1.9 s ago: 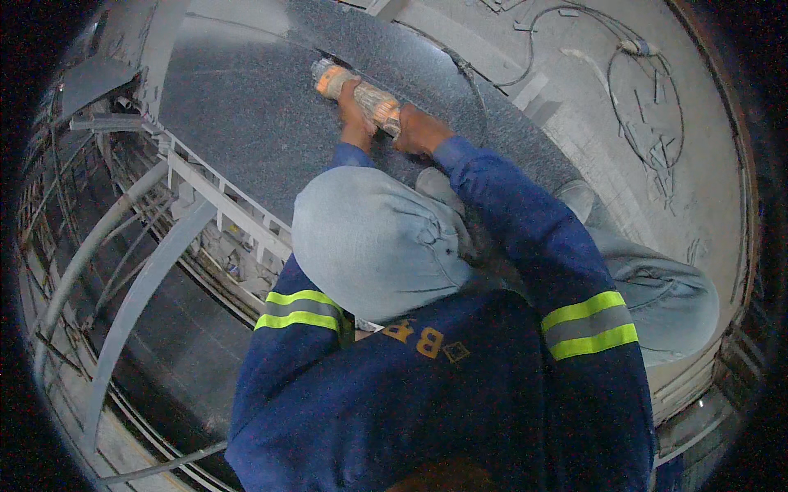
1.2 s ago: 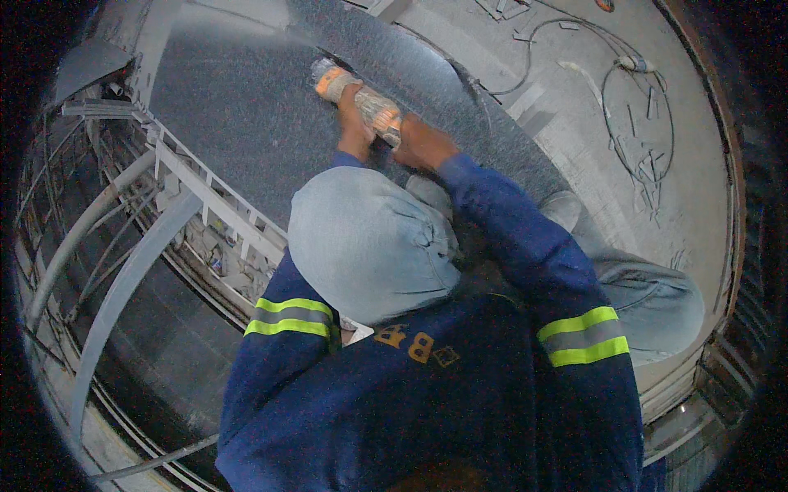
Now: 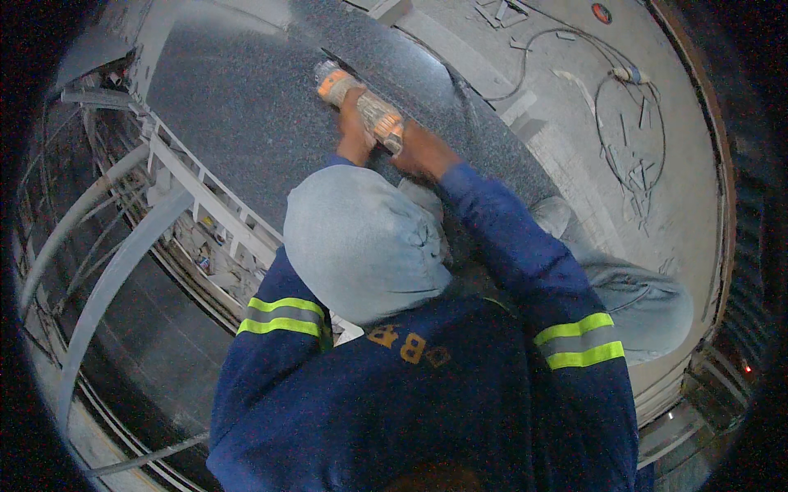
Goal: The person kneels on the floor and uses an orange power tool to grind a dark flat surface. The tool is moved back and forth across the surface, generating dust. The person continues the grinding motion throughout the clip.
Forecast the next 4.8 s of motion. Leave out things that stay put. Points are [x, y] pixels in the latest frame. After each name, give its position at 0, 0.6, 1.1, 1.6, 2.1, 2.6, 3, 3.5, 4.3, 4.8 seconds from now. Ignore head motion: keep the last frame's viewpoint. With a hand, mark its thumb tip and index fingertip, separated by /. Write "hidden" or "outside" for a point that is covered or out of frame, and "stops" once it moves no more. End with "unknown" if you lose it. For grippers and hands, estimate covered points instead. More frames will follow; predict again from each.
left hand: [359, 89]/[368, 91] [354, 83]/[360, 85] [368, 95]/[374, 97] [360, 86]/[367, 88] [364, 91]/[370, 94] [368, 93]/[373, 96] [360, 89]/[367, 92] [373, 97]/[379, 99] [372, 98]/[377, 102] [367, 88]/[373, 89]
right hand: [397, 160]/[407, 134] [389, 152]/[401, 128] [407, 171]/[418, 145] [392, 159]/[404, 134] [401, 164]/[414, 142] [403, 169]/[415, 144] [398, 160]/[409, 138] [410, 175]/[421, 147] [408, 178]/[419, 152] [400, 154]/[409, 131]

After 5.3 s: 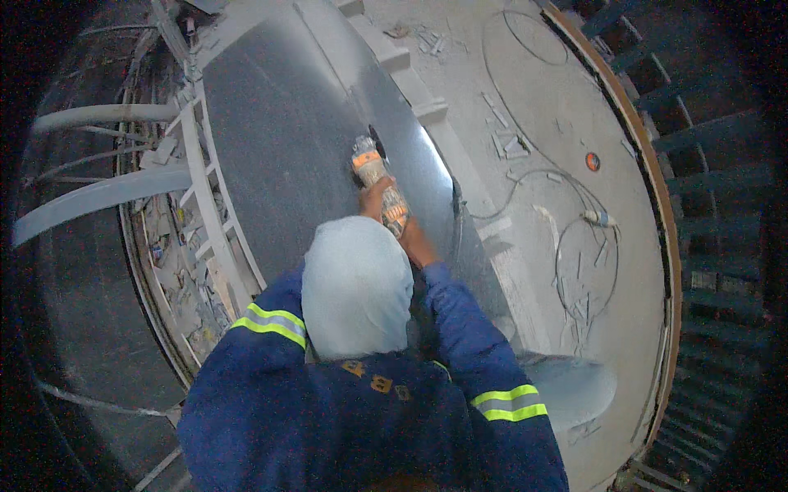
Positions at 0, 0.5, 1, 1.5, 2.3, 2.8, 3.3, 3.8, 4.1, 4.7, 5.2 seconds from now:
right hand: [388, 239]/[405, 225] [382, 236]/[401, 220] [390, 253]/[409, 235] [386, 238]/[402, 219] [384, 245]/[401, 225] [389, 242]/[403, 225] [389, 252]/[411, 235] [383, 238]/[404, 221] [395, 255]/[412, 236] [394, 250]/[411, 231] [384, 241]/[405, 225]

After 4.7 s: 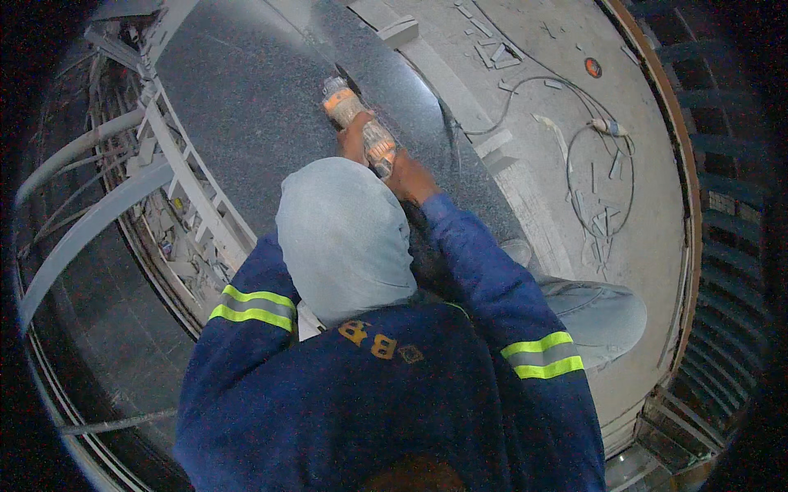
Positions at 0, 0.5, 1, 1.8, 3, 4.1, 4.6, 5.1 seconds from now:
right hand: [386, 184]/[401, 160] [373, 177]/[393, 154] [387, 191]/[406, 170] [386, 190]/[403, 164] [381, 182]/[397, 160] [378, 180]/[392, 158] [388, 203]/[403, 175] [384, 186]/[399, 164]

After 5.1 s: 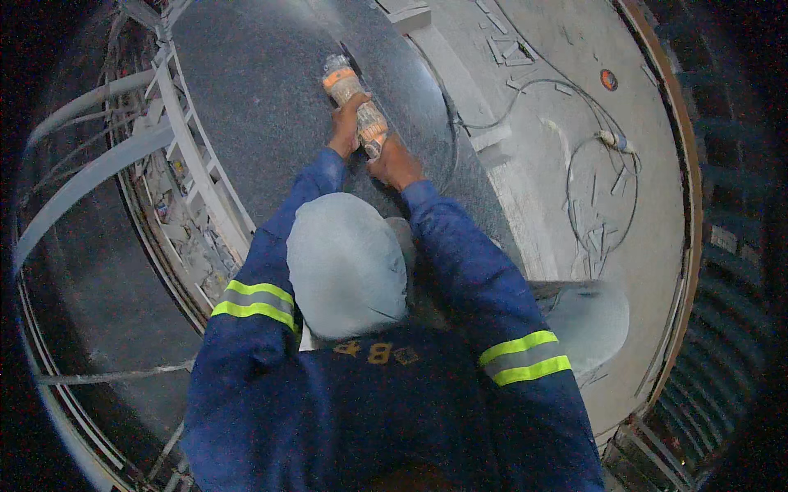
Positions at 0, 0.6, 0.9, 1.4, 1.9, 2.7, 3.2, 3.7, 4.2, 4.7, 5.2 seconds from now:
right hand: [372, 165]/[390, 144] [369, 157]/[388, 138] [376, 167]/[395, 146] [369, 158]/[386, 138] [382, 172]/[399, 154] [384, 174]/[399, 154] [376, 160]/[390, 140] [379, 169]/[397, 151] [382, 177]/[399, 156] [370, 164]/[389, 142] [376, 172]/[394, 152]

